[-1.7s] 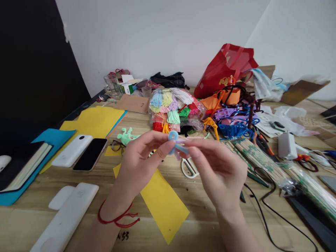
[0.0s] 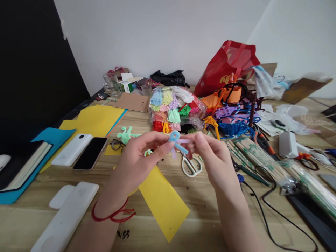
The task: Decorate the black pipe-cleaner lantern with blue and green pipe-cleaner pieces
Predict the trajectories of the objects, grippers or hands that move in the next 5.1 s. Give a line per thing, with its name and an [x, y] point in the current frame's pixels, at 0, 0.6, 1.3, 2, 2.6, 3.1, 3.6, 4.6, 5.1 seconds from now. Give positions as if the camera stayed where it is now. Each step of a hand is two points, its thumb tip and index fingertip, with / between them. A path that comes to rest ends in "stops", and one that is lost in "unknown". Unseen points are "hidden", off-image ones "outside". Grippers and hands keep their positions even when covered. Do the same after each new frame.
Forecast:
blue and lilac pipe-cleaner bow: [176, 141] [175, 135] [174, 137] [177, 142] [171, 139] [165, 141] [155, 136] [153, 133] [150, 132]
black pipe-cleaner lantern: [149, 153] [149, 153] [149, 153] [149, 153] [149, 153] [149, 153] [149, 155] [171, 142] [169, 140]
left hand: [177, 144]/[173, 144] [157, 126]/[169, 127] [173, 138]/[167, 144] [169, 144]/[169, 150] [168, 137]/[166, 138] [169, 138]/[164, 144] [157, 133]/[153, 137] [151, 131]/[149, 131] [149, 130]/[145, 129]
right hand: [189, 136]/[179, 145] [178, 141]/[182, 146] [171, 146]/[173, 148] [168, 154]/[170, 159] [172, 152]/[175, 150] [166, 151]/[170, 150] [147, 168]/[150, 138] [164, 150]/[171, 125] [164, 150]/[170, 128]

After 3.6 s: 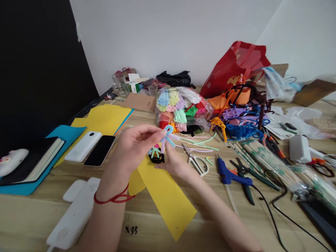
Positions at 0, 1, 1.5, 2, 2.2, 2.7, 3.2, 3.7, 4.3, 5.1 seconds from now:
blue and lilac pipe-cleaner bow: [167, 134] [167, 132] [165, 130] [169, 130] [170, 129] [172, 131] [169, 131] [172, 134] [175, 136] [177, 134]
black pipe-cleaner lantern: [156, 154] [182, 141] [180, 139] [182, 139] [181, 140] [180, 141] [178, 141] [177, 142] [177, 144] [171, 146]
left hand: [170, 132]/[165, 136] [165, 130]/[162, 129] [163, 128]/[160, 128] [164, 130]/[161, 130] [165, 130]/[163, 130] [168, 132]/[168, 132] [164, 130]/[164, 130] [167, 133]/[165, 132] [169, 134]/[169, 138] [170, 132]/[172, 133]
right hand: [154, 167]/[158, 138] [175, 149]/[182, 125] [176, 149]/[182, 128] [175, 149]/[183, 128] [178, 148]/[184, 127] [182, 146]/[183, 126] [178, 148]/[180, 126] [177, 149]/[179, 126] [177, 147]/[178, 127] [177, 144]/[173, 130]

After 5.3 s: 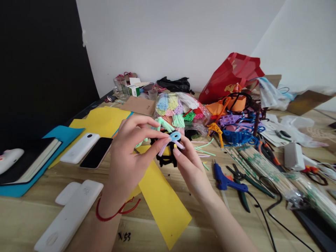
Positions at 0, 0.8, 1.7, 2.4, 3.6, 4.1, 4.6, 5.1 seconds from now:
blue and lilac pipe-cleaner bow: [174, 139] [177, 135] [157, 163] [151, 173] [151, 173] [151, 173] [151, 173] [160, 173]
black pipe-cleaner lantern: [168, 150] [174, 139] [156, 156] [150, 165] [150, 165] [150, 165] [150, 165] [159, 167]
small blue pipe-cleaner piece: hidden hidden [150, 150] [145, 161] [145, 161] [145, 161] [145, 161] [160, 159]
pink pipe-cleaner flower: hidden hidden [158, 144] [150, 156] [150, 156] [150, 156] [150, 156] [166, 157]
left hand: [167, 138]/[168, 138] [166, 139]/[166, 140] [142, 133]/[145, 138] [140, 140]/[144, 143] [155, 138]/[158, 141] [154, 138]/[158, 143] [152, 153]/[148, 158] [164, 149]/[164, 152]
right hand: [174, 149]/[173, 133] [176, 144]/[181, 128] [156, 167]/[153, 149] [169, 167]/[163, 157] [164, 164]/[165, 160] [170, 161]/[170, 157] [167, 164]/[165, 163] [162, 177]/[161, 161]

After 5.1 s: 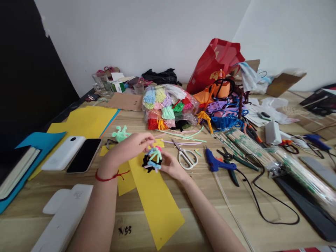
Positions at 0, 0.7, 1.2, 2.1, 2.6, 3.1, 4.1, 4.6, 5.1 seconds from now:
blue and lilac pipe-cleaner bow: [153, 165] [169, 160] [170, 157] [172, 150] [162, 152] [155, 157] hidden hidden hidden
black pipe-cleaner lantern: [152, 160] [172, 150] [173, 148] [172, 144] [161, 148] [163, 148] [173, 147] [165, 148] [165, 149]
small blue pipe-cleaner piece: [151, 152] [172, 138] [173, 136] [169, 135] [79, 169] [69, 185] stops
pink pipe-cleaner flower: [158, 149] [181, 138] [183, 137] [187, 135] [172, 139] [164, 141] [160, 152] [154, 156] [153, 159]
left hand: [154, 142]/[155, 145] [168, 144]/[168, 144] [166, 140]/[168, 142] [157, 143]/[164, 147] [89, 168]/[88, 175] [133, 159]/[138, 157] [157, 147]/[161, 147] [155, 151]/[153, 151] [156, 153]/[151, 153]
right hand: [155, 169]/[154, 154] [166, 160]/[171, 145] [169, 157]/[173, 142] [172, 153]/[177, 141] [162, 155]/[167, 145] [168, 157]/[171, 142] [176, 157]/[172, 152] [173, 156]/[167, 153] [172, 157]/[167, 156]

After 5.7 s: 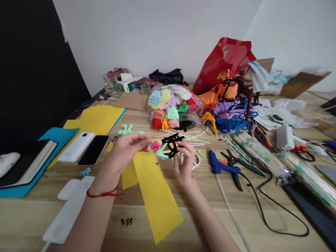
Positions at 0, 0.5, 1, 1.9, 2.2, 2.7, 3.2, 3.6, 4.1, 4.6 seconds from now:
blue and lilac pipe-cleaner bow: hidden hidden [160, 158] [156, 156] [152, 157] [144, 159] [141, 158] [143, 157] [146, 154] [151, 151]
black pipe-cleaner lantern: [172, 146] [174, 145] [165, 149] [159, 150] [155, 153] [146, 153] [144, 153] [145, 155] [144, 154] [159, 142]
pink pipe-cleaner flower: [155, 146] [111, 160] [77, 172] [66, 176] [63, 178] stops
pale green pipe cleaner: hidden hidden hidden hidden hidden [188, 137] [187, 135] [184, 133] [183, 134] [164, 136]
right hand: [177, 153]/[176, 150] [179, 152]/[180, 146] [170, 156]/[171, 147] [161, 158]/[166, 146] [158, 157]/[159, 149] [174, 145]/[176, 138] [191, 137]/[193, 132] [184, 140]/[185, 135] [182, 133]/[183, 129] [172, 142]/[164, 137]

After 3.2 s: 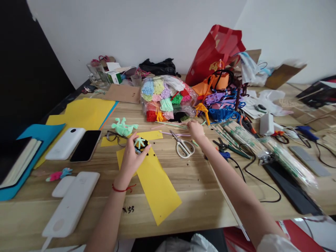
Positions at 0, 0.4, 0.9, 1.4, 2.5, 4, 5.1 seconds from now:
blue and lilac pipe-cleaner bow: [138, 150] [140, 149] [143, 146] [149, 141] [156, 141] [154, 140] [153, 140]
black pipe-cleaner lantern: [141, 146] [142, 147] [140, 146] [157, 133] [162, 126] [160, 124] [160, 124]
pale green pipe cleaner: [181, 126] [178, 125] [177, 125] [163, 124] [159, 125] [157, 125] [156, 126]
left hand: [149, 145]/[137, 133] [140, 143]/[135, 134] [144, 146]/[134, 133] [162, 142]/[156, 119] [156, 129]/[162, 123] [150, 129]/[152, 122] [154, 131]/[156, 124]
right hand: [185, 128]/[187, 124] [179, 132]/[179, 127] [176, 125]/[177, 120] [170, 131]/[162, 127] [174, 134]/[169, 131] [170, 137]/[167, 134] [168, 136]/[166, 136]

